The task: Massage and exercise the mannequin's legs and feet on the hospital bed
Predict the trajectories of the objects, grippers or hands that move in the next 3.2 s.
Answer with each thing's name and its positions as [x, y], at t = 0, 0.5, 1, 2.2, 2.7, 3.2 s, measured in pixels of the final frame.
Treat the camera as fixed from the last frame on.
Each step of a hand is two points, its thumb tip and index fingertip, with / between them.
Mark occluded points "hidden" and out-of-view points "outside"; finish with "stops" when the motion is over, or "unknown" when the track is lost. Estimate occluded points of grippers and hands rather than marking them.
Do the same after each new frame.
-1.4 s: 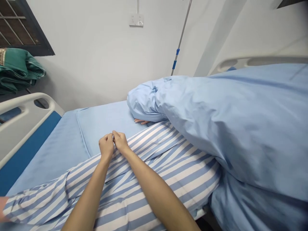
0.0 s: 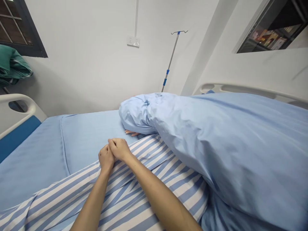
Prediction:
left hand: [110, 144]/[112, 153] [117, 138]/[119, 147] [121, 142]/[120, 150] [135, 135]/[134, 141] [140, 133]/[141, 140] [144, 128]/[145, 133]
right hand: [111, 140]/[114, 149] [122, 135]/[123, 145] [127, 134]/[128, 144] [139, 130]/[135, 136] [141, 129]/[140, 135] [148, 126]/[146, 133]

